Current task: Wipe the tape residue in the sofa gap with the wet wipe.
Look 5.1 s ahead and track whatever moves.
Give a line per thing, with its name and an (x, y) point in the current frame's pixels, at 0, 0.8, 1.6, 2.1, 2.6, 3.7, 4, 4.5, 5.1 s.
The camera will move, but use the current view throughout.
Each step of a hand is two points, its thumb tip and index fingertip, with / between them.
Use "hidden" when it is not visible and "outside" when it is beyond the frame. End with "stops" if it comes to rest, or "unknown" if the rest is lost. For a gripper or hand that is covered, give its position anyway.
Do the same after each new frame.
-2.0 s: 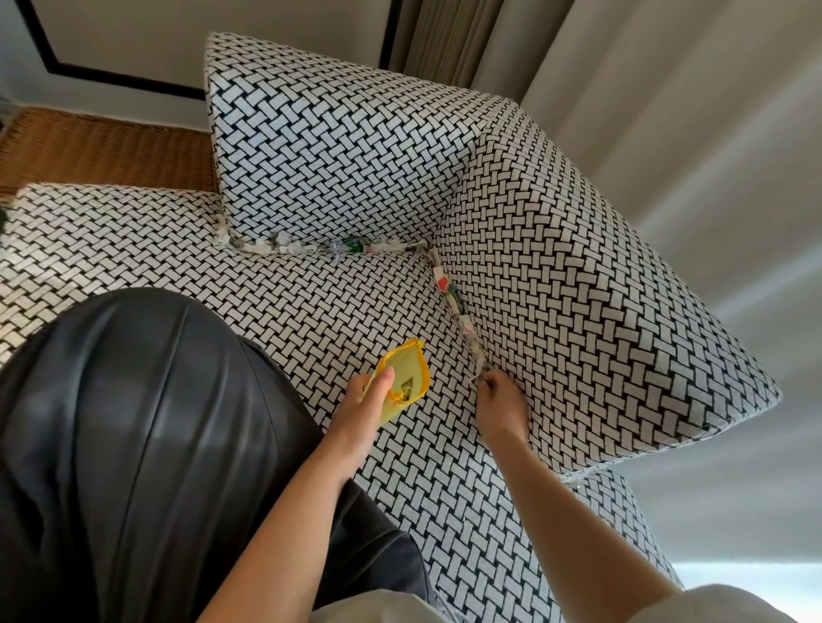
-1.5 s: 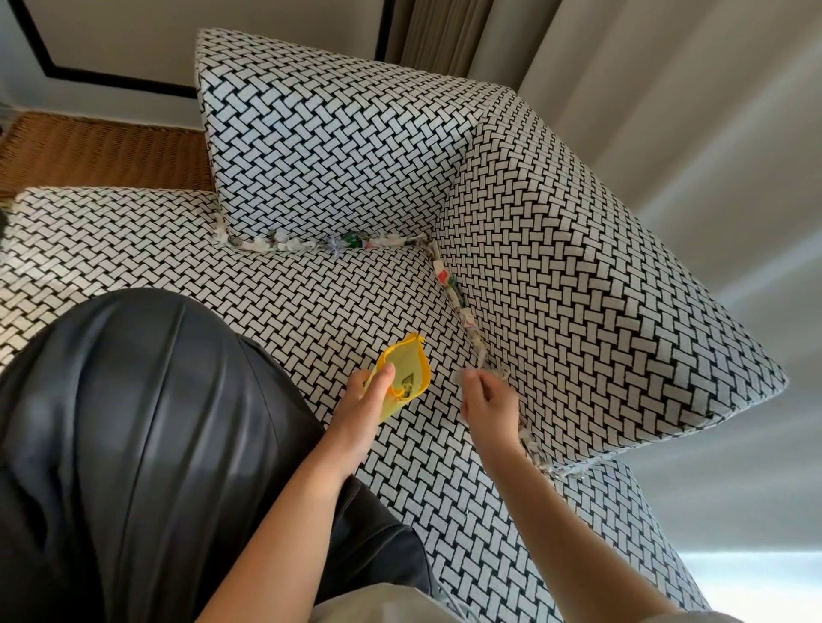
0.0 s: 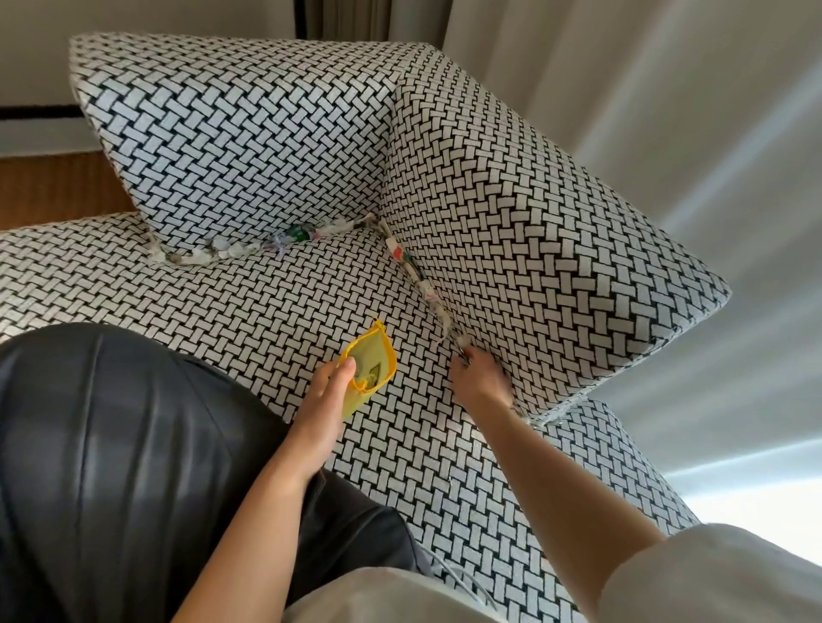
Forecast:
yellow zip pouch: (367, 367) (369, 367) (360, 373) (369, 367) (369, 366) (368, 368) (359, 374) (387, 392) (390, 397)
silver coin: (464, 343) (462, 341) (364, 352) hidden hidden hidden hidden hidden hidden
silver coin: hidden hidden hidden hidden hidden (408, 327) (365, 342) hidden hidden
left hand: (349, 356)/(355, 355) (349, 356)/(353, 354) (349, 352)/(358, 352) (350, 355)/(355, 352) (349, 354)/(352, 352) (349, 356)/(354, 355) (346, 355)/(353, 354) (371, 379)/(374, 382) (378, 377)/(375, 380)
right hand: (454, 355)/(460, 355) (470, 346)/(466, 357) (372, 338)/(366, 343) (472, 373)/(473, 372) (464, 364)/(472, 377) (405, 327)/(405, 352) (366, 328)/(364, 345) (485, 411)/(491, 392) (481, 399)/(499, 378)

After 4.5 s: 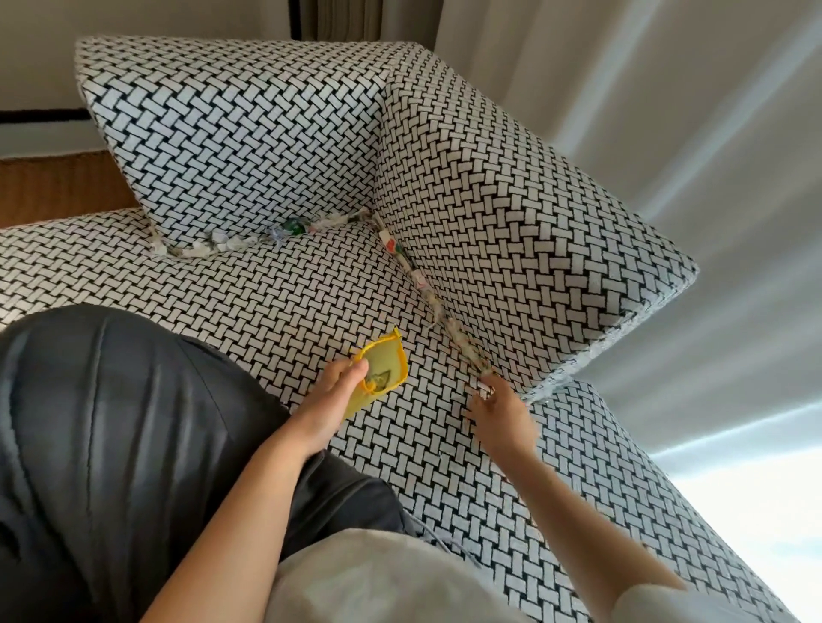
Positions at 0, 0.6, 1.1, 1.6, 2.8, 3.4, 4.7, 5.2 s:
right hand: (474, 391)/(480, 374) (471, 380)/(488, 361) (476, 373)/(483, 376) (472, 368)/(475, 372) (498, 414)/(501, 395) (489, 381)/(491, 380) (486, 370)/(486, 376) (446, 365)/(435, 365)

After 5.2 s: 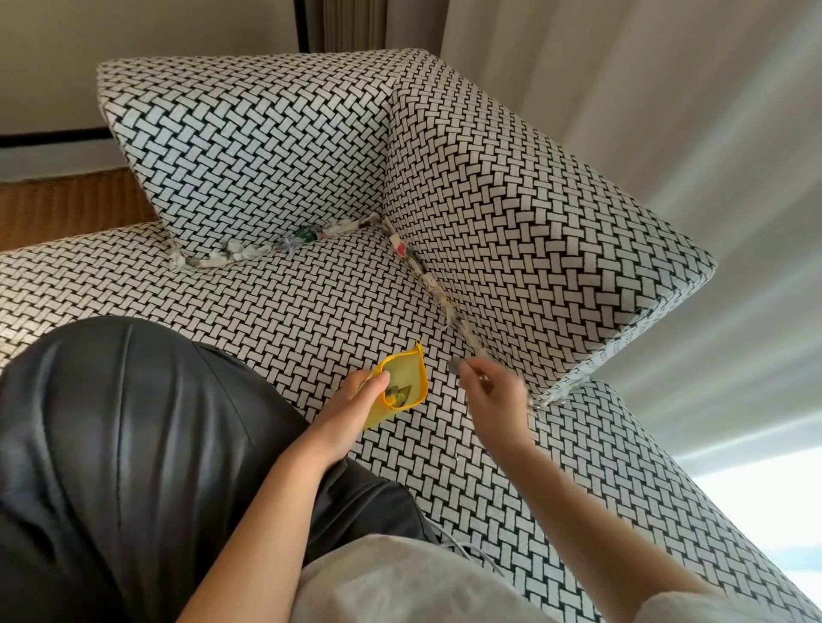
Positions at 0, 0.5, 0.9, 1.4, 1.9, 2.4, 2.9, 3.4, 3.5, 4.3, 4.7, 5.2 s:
yellow zip pouch: (399, 384) (409, 395) (411, 400) (408, 399) (408, 400) (410, 400) (412, 401) stops
silver coin: hidden hidden hidden hidden hidden (525, 408) (462, 393) hidden hidden hidden hidden hidden
left hand: (386, 366)/(387, 369) (391, 375)/(401, 379) (396, 377)/(407, 385) (402, 373)/(400, 396) (399, 378)/(406, 396) (410, 368)/(404, 401) (407, 376)/(414, 394) (404, 381)/(417, 386) (407, 381)/(416, 385) (403, 384)/(414, 391) (412, 383)/(412, 389) (409, 390)/(413, 390)
right hand: (460, 367)/(448, 367) (485, 385)/(479, 389) (515, 402)/(519, 396) (510, 394)/(510, 375) (538, 413)/(542, 401) (521, 407)/(526, 398) (461, 389)/(463, 404) (513, 417)/(509, 419) (531, 423)/(536, 414) (548, 403)/(559, 397) (540, 408)/(545, 403) (518, 416)/(521, 402)

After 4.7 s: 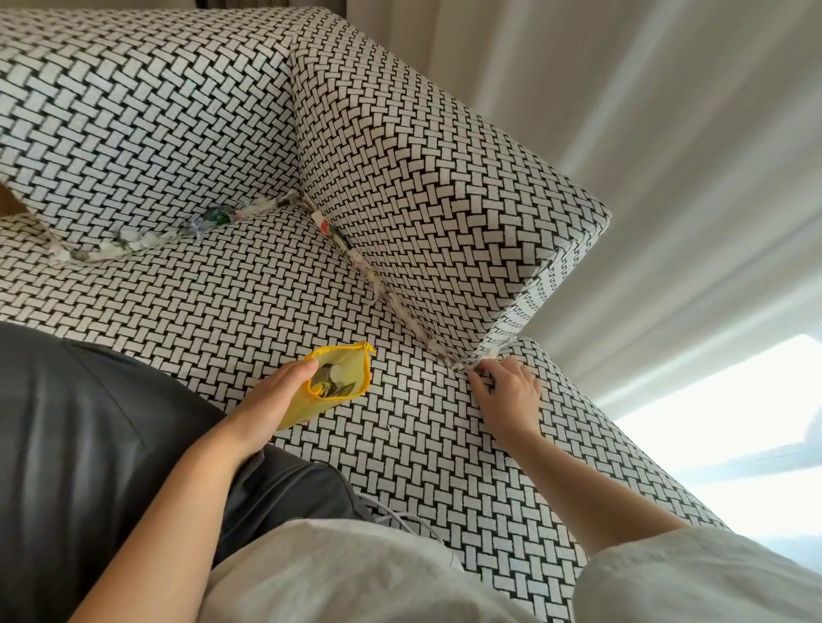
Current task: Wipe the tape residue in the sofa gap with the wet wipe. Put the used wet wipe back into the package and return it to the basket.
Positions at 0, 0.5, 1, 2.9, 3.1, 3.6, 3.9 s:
yellow zip pouch: (331, 382) (331, 381) (323, 382) outside outside outside outside
silver coin: hidden (452, 371) (350, 352) hidden hidden hidden hidden
right hand: (470, 371)/(475, 366) (450, 381)/(452, 368) (356, 346)/(351, 359) outside outside outside outside

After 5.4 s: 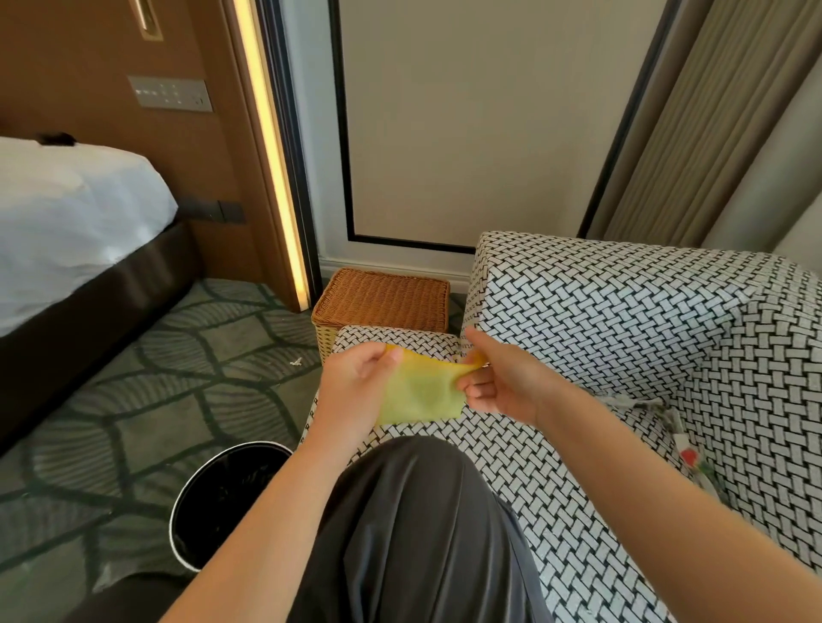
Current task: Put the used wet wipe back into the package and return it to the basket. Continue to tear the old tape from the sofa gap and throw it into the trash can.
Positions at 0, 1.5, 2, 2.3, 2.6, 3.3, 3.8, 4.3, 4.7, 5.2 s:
yellow zip pouch: (423, 387) (402, 306) (398, 310) stops
left hand: (398, 348)/(405, 370) (382, 304)/(384, 295) (385, 300)/(387, 307) (395, 336)/(396, 339) (404, 384)/(407, 390) (467, 401)/(457, 410) (459, 386)/(453, 369) (460, 373)/(454, 360) (458, 369)/(451, 370) (445, 374)/(445, 385)
right hand: (461, 331)/(457, 363) (406, 310)/(408, 296) (402, 313)/(403, 310) (404, 344)/(409, 328) (415, 393)/(418, 372) (528, 445)/(537, 431) (506, 398)/(530, 384) (508, 388)/(520, 384) (512, 388)/(516, 389) (513, 388)/(514, 390)

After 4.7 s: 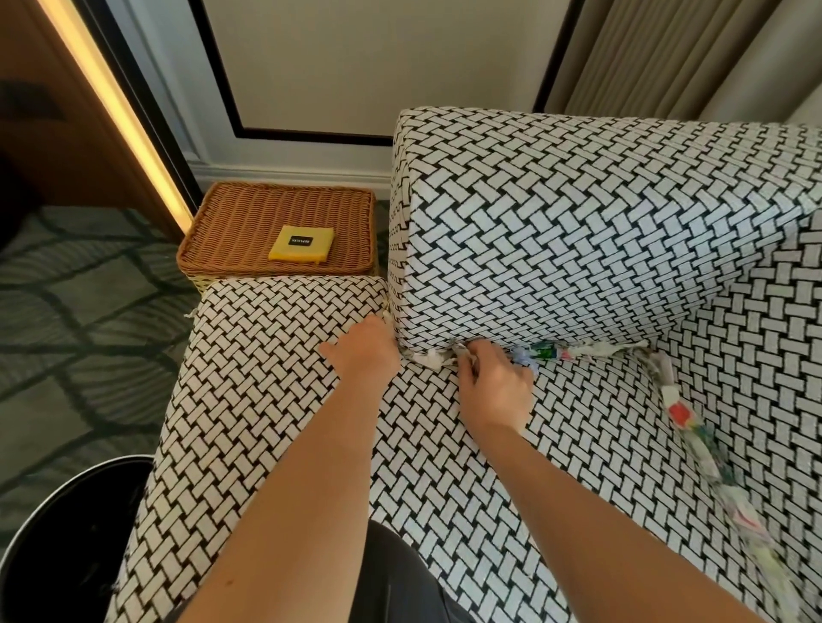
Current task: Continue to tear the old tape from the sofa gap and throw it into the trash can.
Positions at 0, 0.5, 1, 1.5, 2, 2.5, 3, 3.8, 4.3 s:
white paper scrap: (383, 344) (380, 344) (315, 401) (139, 432) (89, 510) (105, 591) stops
white paper scrap: (465, 352) (467, 355) (466, 379) (132, 503) outside outside hidden hidden hidden
left hand: (386, 333)/(377, 334) (366, 348)/(368, 363) (290, 429)/(298, 441) (3, 528)/outside outside outside (118, 484)/(136, 500) (382, 389)/(378, 366) (380, 326)/(380, 296)
right hand: (463, 352)/(467, 352) (463, 352)/(465, 353) (451, 389)/(450, 412) (126, 465)/(138, 489) outside (57, 506)/(68, 514) (251, 440)/(254, 455) (425, 389)/(455, 356) (426, 369)/(446, 350)

